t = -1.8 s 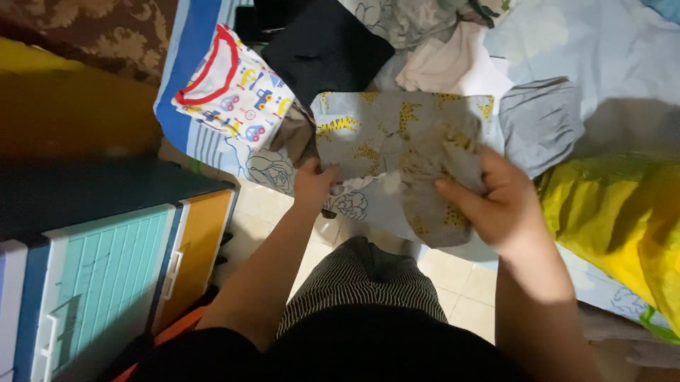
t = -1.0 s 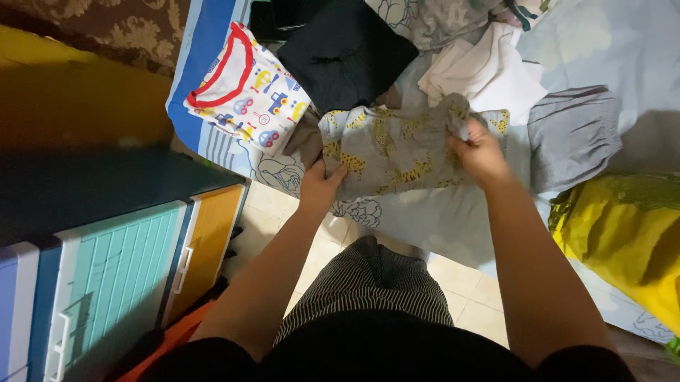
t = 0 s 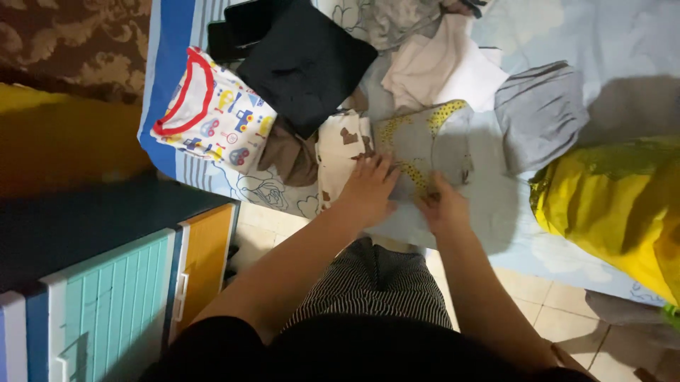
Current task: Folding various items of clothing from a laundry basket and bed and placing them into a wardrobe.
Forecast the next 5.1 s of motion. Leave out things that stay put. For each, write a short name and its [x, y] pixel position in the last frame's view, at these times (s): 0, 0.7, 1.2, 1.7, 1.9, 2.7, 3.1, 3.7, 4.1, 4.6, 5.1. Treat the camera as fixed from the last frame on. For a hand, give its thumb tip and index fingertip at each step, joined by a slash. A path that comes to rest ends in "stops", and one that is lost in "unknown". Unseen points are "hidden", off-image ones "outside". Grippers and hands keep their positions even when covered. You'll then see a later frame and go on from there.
grey giraffe-print shirt: [425, 149] [440, 172] [450, 205] stops
left hand: [393, 208]/[396, 167] [405, 178]/[395, 170] [541, 341]/[583, 308] outside outside outside outside outside outside outside outside
right hand: [436, 173]/[427, 181] [471, 191]/[490, 180] [524, 332]/[572, 301] outside outside outside outside outside outside outside outside

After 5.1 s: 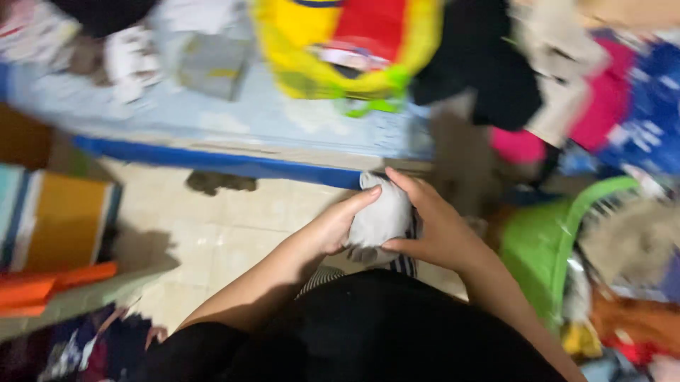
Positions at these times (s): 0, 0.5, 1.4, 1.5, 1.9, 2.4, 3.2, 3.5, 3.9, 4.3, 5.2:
white garment with navy stripes: [380, 218] [208, 222] [160, 139] [162, 131] [102, 63] [110, 28] [88, 27] [88, 27] hidden hidden hidden
khaki sleeveless shirt: [632, 242] [632, 242] [632, 242] [632, 242] [632, 242] [632, 242] [632, 242] [632, 242] [632, 242] [632, 242] [597, 218]
left hand: [376, 190]/[398, 195] [188, 193]/[225, 194] [108, 143]/[122, 139] [101, 143]/[116, 142] [80, 136]/[96, 142] [83, 102]/[91, 103] [201, 139]/[215, 135] [289, 209]/[302, 209] [393, 237]/[399, 238] [473, 214]/[488, 207] [557, 230]/[548, 230]
right hand: [385, 244]/[387, 175] [206, 230]/[194, 201] [159, 134]/[172, 128] [158, 119]/[173, 116] [91, 47]/[97, 43] [114, 26]/[126, 19] [195, 145]/[208, 122] [268, 237]/[286, 208] [354, 266]/[394, 244] [435, 233]/[487, 220] [548, 268]/[572, 258]

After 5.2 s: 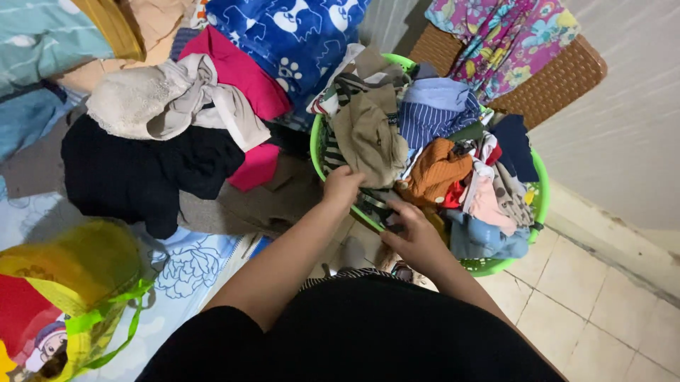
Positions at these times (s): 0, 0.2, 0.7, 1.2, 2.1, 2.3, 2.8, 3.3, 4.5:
khaki sleeveless shirt: [370, 136] [367, 154] [378, 190] [454, 177] [505, 157] [513, 154] [483, 143] [482, 144] [510, 127]
left hand: [365, 174]/[364, 178] [356, 173]/[364, 161] [327, 210]/[361, 188] [412, 157]/[424, 141] unknown
right hand: [384, 237]/[388, 202] [396, 202]/[383, 198] [397, 192]/[391, 163] [482, 183]/[498, 147] unknown

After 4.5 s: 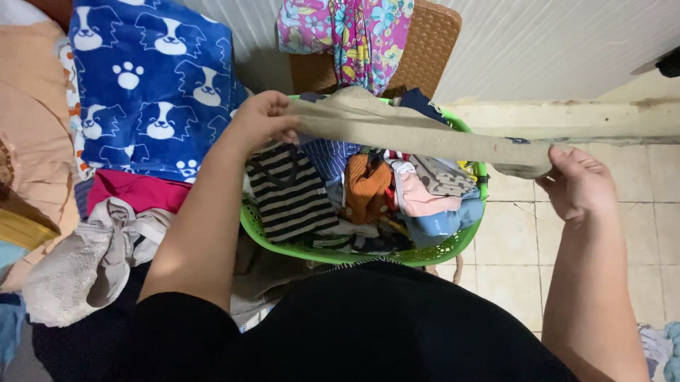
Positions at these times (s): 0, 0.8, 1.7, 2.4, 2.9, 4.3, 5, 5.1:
khaki sleeveless shirt: [404, 129] [381, 152] [388, 143] [394, 152] [390, 169] [361, 146] [356, 143] [345, 144]
left hand: [291, 111]/[293, 108] [282, 172]/[279, 164] [345, 171]/[339, 130] [350, 82]/[340, 75] [286, 142]/[293, 130] [319, 125]/[338, 105] [333, 138]/[332, 140] [309, 134]/[344, 154]
right hand: [559, 147]/[555, 158] [499, 219]/[495, 218] [423, 160]/[434, 121] [484, 144]/[487, 138] [494, 190]/[496, 175] [409, 155]/[416, 133] [386, 155]/[393, 145] [369, 187]/[366, 163]

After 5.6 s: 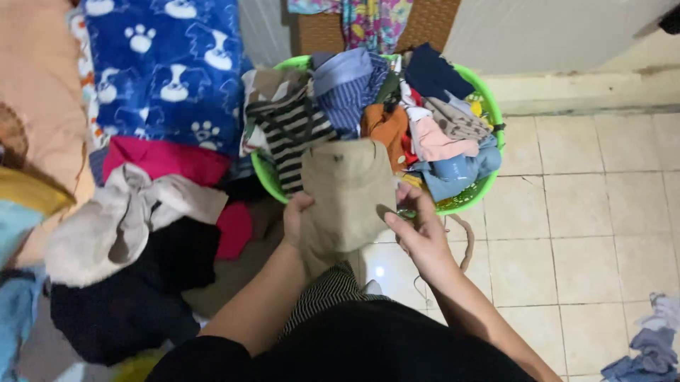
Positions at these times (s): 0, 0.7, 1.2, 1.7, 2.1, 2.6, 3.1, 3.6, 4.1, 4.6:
khaki sleeveless shirt: [347, 196] [303, 135] [293, 129] [283, 117] [386, 203] outside outside outside outside outside
black and beige striped top: [292, 136] hidden hidden [298, 152] [337, 236] outside outside outside outside outside
left hand: [312, 191]/[351, 179] [294, 156]/[263, 126] [282, 167]/[256, 130] [260, 182]/[273, 175] [339, 167]/[404, 174] [599, 322]/outside outside outside outside outside
right hand: [387, 216]/[393, 188] [330, 159]/[337, 114] [312, 184]/[295, 158] [311, 166]/[313, 164] [356, 273]/[354, 249] outside outside outside outside outside

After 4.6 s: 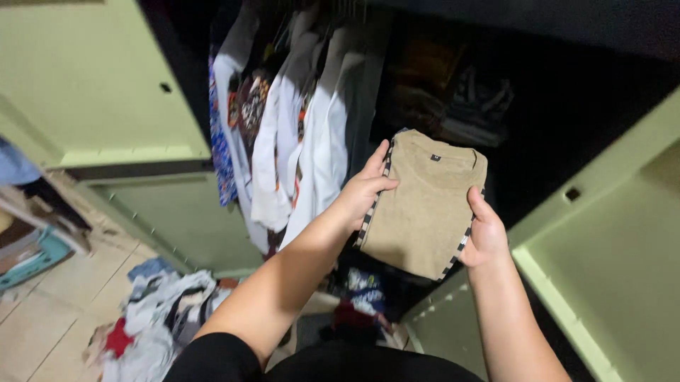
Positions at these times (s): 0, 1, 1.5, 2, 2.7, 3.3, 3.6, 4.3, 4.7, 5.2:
left hand: [392, 184]/[390, 143] [419, 202]/[403, 195] [425, 215]/[414, 195] [439, 195]/[426, 157] outside/[577, 369] outside unknown
right hand: [473, 189]/[444, 183] [465, 127]/[456, 118] [461, 135]/[463, 116] [429, 135]/[439, 108] outside outside unknown

